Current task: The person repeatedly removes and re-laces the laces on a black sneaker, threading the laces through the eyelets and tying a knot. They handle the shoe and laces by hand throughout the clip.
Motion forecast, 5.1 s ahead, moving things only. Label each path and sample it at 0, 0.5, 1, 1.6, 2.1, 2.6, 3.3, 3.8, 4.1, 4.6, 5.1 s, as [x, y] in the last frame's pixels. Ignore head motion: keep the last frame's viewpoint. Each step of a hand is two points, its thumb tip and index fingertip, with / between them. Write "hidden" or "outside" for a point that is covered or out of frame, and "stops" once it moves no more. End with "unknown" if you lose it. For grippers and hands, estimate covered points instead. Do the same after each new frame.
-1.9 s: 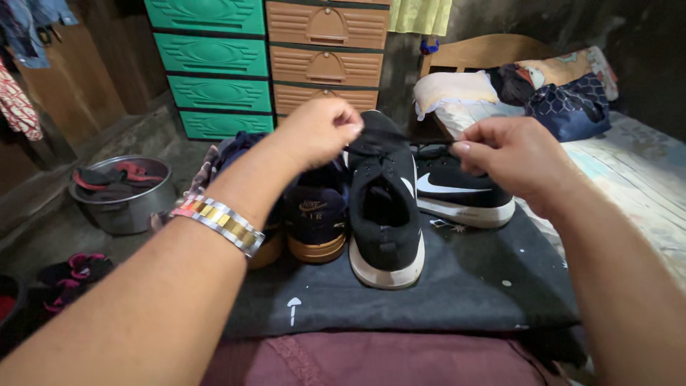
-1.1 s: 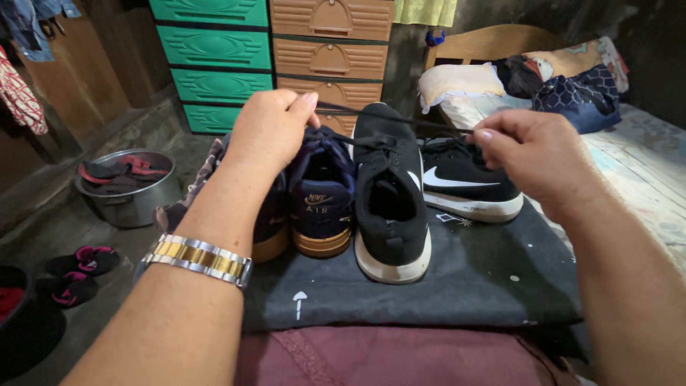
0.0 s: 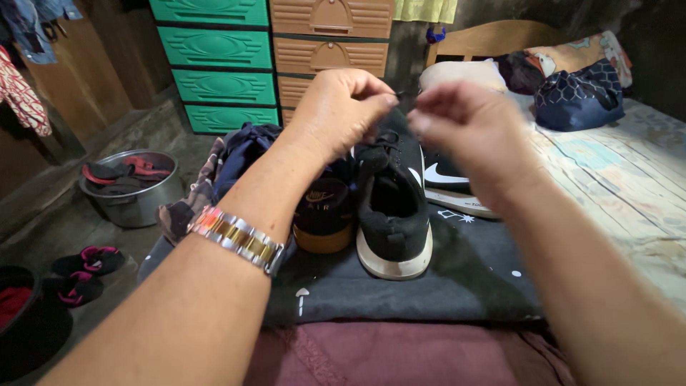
black shoelace: [386, 134] [384, 148] [396, 150] [399, 154] [399, 155] [398, 157] [398, 156] [397, 147] [422, 149] [383, 146] [428, 147]
left hand: [393, 102]/[390, 107] [383, 137]/[374, 140] [386, 152]/[382, 153] [388, 158]/[385, 157] [389, 161]/[384, 161] [386, 165]/[383, 166] [393, 166]/[386, 165] [366, 103]/[361, 107] [334, 127]/[342, 131] [329, 132]/[338, 128] [342, 131]/[335, 132]
right hand: [415, 120]/[416, 101] [401, 180]/[393, 160] [424, 178]/[408, 153] [422, 179]/[405, 155] [419, 180]/[402, 157] [418, 182]/[401, 160] [417, 160]/[398, 156] [424, 148]/[418, 137] [569, 133]/[569, 111] [407, 168]/[400, 152] [533, 119]/[531, 120]

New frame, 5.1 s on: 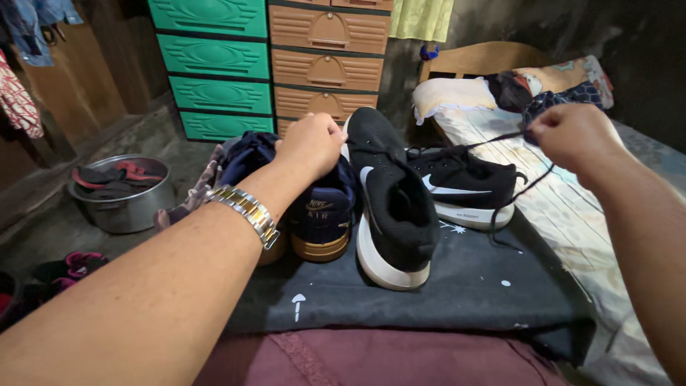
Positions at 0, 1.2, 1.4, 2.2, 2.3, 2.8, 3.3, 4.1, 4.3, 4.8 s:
black shoelace: [431, 153] [397, 159] [392, 157] [383, 117] [395, 110] [396, 115] [412, 113] [395, 143] [396, 156] [384, 163]
left hand: [347, 135]/[339, 136] [365, 158]/[352, 156] [368, 147]/[354, 144] [385, 66]/[383, 53] [366, 57]/[367, 41] [402, 58]/[401, 49] [380, 68]/[374, 70] [410, 132]/[386, 114] [402, 200]/[375, 154] [373, 168]/[367, 167]
right hand: [534, 128]/[532, 130] [444, 161]/[444, 160] [434, 158]/[432, 150] [384, 103]/[375, 91] [413, 89]/[402, 82] [408, 88]/[394, 72] [446, 113]/[440, 105] [403, 133]/[401, 134] [403, 149]/[402, 150] [390, 170]/[390, 171]

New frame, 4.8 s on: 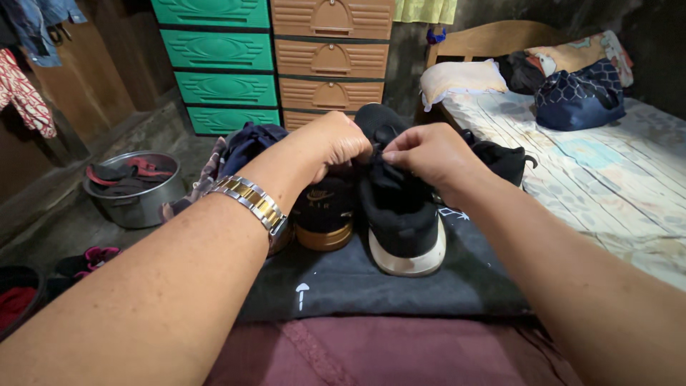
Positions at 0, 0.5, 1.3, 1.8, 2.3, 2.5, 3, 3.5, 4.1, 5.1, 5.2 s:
black shoelace: [381, 153] [375, 156] [373, 147] [369, 145] [341, 128] [379, 143] [365, 134] [382, 147] [387, 152] [390, 117] [388, 121]
left hand: [370, 159]/[364, 157] [372, 154]/[367, 153] [363, 157]/[362, 154] [346, 126]/[347, 129] [199, 48]/[198, 35] [354, 112]/[348, 111] [320, 91]/[306, 93] [348, 134]/[351, 125] [359, 149]/[352, 151] [388, 130]/[368, 127] [396, 121]/[390, 123]
right hand: [387, 159]/[387, 161] [382, 158]/[385, 158] [379, 158]/[380, 156] [377, 179]/[391, 124] [411, 182]/[434, 140] [411, 185]/[428, 146] [416, 185]/[422, 164] [416, 149]/[414, 137] [414, 160]/[420, 157] [397, 83]/[375, 80] [391, 86]/[371, 79]

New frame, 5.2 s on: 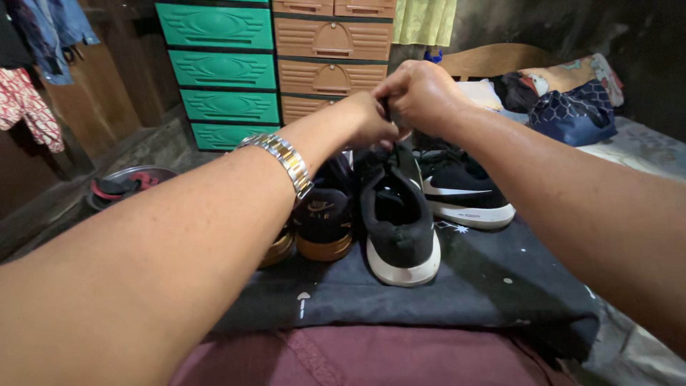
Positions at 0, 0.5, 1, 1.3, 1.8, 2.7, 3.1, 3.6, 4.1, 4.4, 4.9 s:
black shoelace: [391, 139] [382, 139] [382, 143] [391, 143] [390, 151] [413, 132] [393, 143] [387, 142] [382, 163] [382, 164] [382, 170]
left hand: [399, 139]/[393, 141] [381, 133]/[375, 139] [379, 125]/[374, 138] [382, 131]/[385, 141] [386, 148]/[389, 132] [380, 149]/[376, 133] [383, 147]/[381, 130] [370, 125]/[369, 119] [328, 147]/[329, 141] [263, 120]/[261, 115] [369, 174]/[357, 170]
right hand: [394, 106]/[375, 100] [404, 144]/[389, 139] [389, 142]/[392, 136] [404, 119]/[410, 125] [423, 129]/[414, 148] [493, 91]/[497, 88] [440, 140]/[427, 132] [407, 142]/[407, 142] [429, 178]/[429, 173] [427, 175]/[429, 180] [397, 176]/[402, 172]

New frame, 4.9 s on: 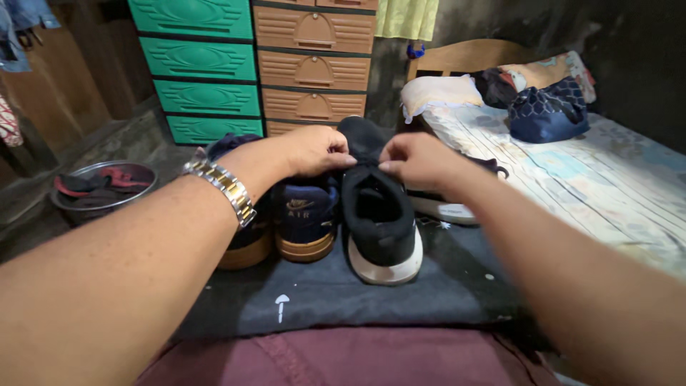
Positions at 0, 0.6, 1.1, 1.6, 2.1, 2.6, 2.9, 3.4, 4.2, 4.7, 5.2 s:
black shoelace: [368, 163] [374, 160] [375, 157] [377, 158] [382, 156] [385, 153] [410, 77] [408, 108] [382, 103] [366, 154] [378, 157]
left hand: [355, 167]/[343, 163] [362, 155]/[345, 167] [357, 154]/[343, 163] [352, 156]/[337, 167] [355, 151]/[339, 160] [400, 82]/[395, 97] [381, 69]/[376, 102] [412, 88]/[409, 109] [372, 106]/[375, 116] [370, 135]/[366, 135] [366, 155]/[364, 161]
right hand: [383, 168]/[389, 164] [390, 164]/[391, 175] [416, 124]/[415, 142] [419, 132]/[421, 142] [420, 136]/[426, 156] [431, 100]/[435, 119] [456, 75]/[456, 93] [416, 88]/[406, 88] [390, 115]/[386, 102] [389, 174]/[378, 167] [401, 181]/[388, 167]

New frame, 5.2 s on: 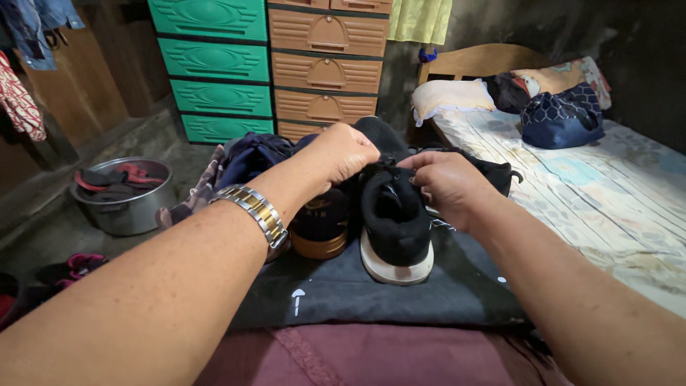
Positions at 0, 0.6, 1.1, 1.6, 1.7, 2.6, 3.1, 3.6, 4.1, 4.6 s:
left hand: [375, 158]/[373, 163] [387, 173]/[381, 172] [386, 163]/[379, 165] [387, 176]/[379, 175] [385, 179]/[381, 175] [375, 176]/[369, 181] [378, 177]/[369, 178] [392, 174]/[383, 174] [390, 178]/[386, 178] [390, 180]/[383, 180]
right hand: [409, 184]/[397, 170] [415, 183]/[398, 170] [416, 182]/[399, 169] [414, 181]/[399, 170] [414, 182]/[399, 170] [411, 184]/[396, 172] [391, 182]/[392, 183] [401, 169]/[404, 169] [408, 167]/[408, 168] [413, 166]/[408, 167]

